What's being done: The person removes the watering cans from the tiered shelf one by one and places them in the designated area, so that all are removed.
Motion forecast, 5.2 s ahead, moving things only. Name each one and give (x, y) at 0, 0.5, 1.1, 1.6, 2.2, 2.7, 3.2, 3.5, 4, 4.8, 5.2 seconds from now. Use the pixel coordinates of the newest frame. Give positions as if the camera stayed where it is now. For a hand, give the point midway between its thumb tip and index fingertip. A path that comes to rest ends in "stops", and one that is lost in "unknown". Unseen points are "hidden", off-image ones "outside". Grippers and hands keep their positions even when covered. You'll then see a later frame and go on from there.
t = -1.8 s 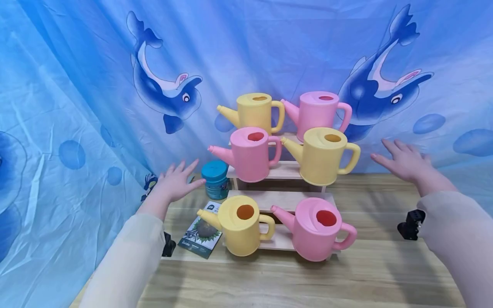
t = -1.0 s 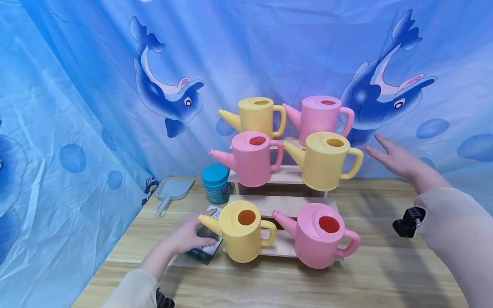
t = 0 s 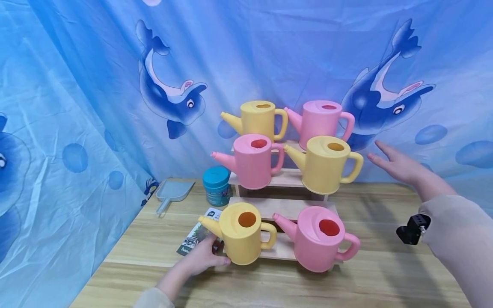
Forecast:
pink watering can: (322, 120) (322, 120) (322, 120) (322, 120) (322, 120) (319, 119) (356, 121) (385, 140) (372, 186) (363, 199) (354, 204)
right hand: (371, 147) (368, 147) (362, 150) (368, 138) (349, 102) (332, 101) (377, 100) (409, 123) (393, 173) (380, 188) (393, 165)

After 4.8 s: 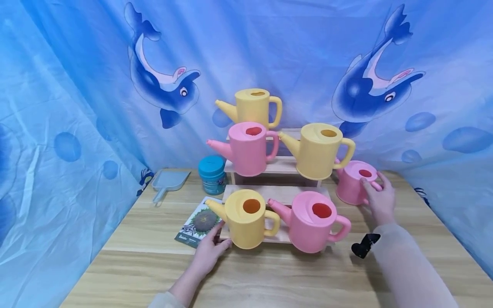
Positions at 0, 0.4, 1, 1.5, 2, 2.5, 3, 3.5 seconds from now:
yellow watering can: (253, 106) (253, 106) (253, 106) (253, 106) (252, 106) (251, 106) (260, 108) (275, 110)
right hand: (370, 175) (383, 152) (305, 80) (267, 91) (260, 89) (258, 85) (264, 88) (281, 90)

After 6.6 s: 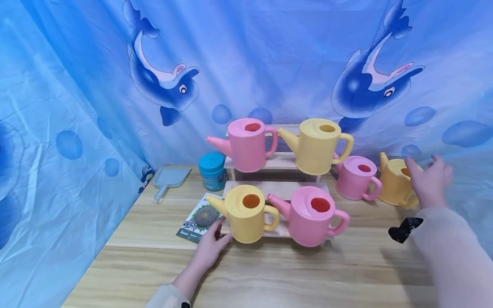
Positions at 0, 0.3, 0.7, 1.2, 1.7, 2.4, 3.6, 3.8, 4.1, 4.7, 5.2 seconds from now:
yellow watering can: (317, 146) (317, 146) (317, 146) (315, 147) (332, 149) (371, 161) (364, 199) stops

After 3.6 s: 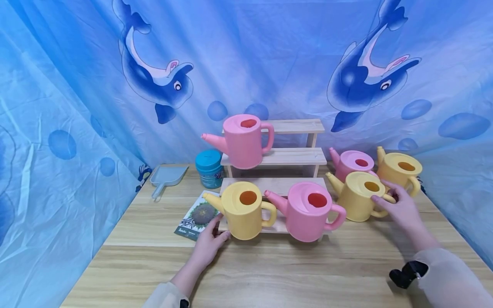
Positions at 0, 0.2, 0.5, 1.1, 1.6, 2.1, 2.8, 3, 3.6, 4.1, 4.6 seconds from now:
pink watering can: (243, 141) (243, 141) (243, 141) (243, 141) (243, 141) (245, 142) (271, 144) (283, 145) (323, 134) (369, 139) (400, 155)
right hand: (379, 189) (379, 186) (375, 162) (298, 124) (253, 115) (245, 123) (272, 125) (285, 125) (333, 114) (388, 116) (425, 137)

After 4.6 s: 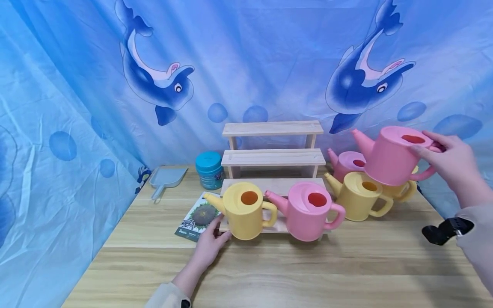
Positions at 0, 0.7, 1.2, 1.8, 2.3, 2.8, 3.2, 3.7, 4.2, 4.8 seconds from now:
pink watering can: (397, 156) (421, 181) (418, 199) (416, 203) (425, 198) stops
pink watering can: (307, 212) (307, 212) (307, 212) (307, 212) (307, 212) (307, 212) (307, 212) (308, 211) (309, 211) (324, 213)
right hand: (421, 138) (448, 167) (442, 191) (437, 194) (396, 160) (334, 170) (312, 184) (309, 194) (308, 200) (325, 201)

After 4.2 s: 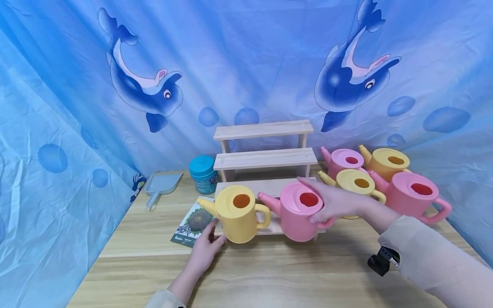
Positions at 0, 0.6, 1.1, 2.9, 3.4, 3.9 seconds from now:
pink watering can: (300, 211) (316, 212) (354, 215) (432, 240) (430, 236) (427, 231)
right hand: (300, 200) (316, 200) (358, 200) (442, 216) unknown

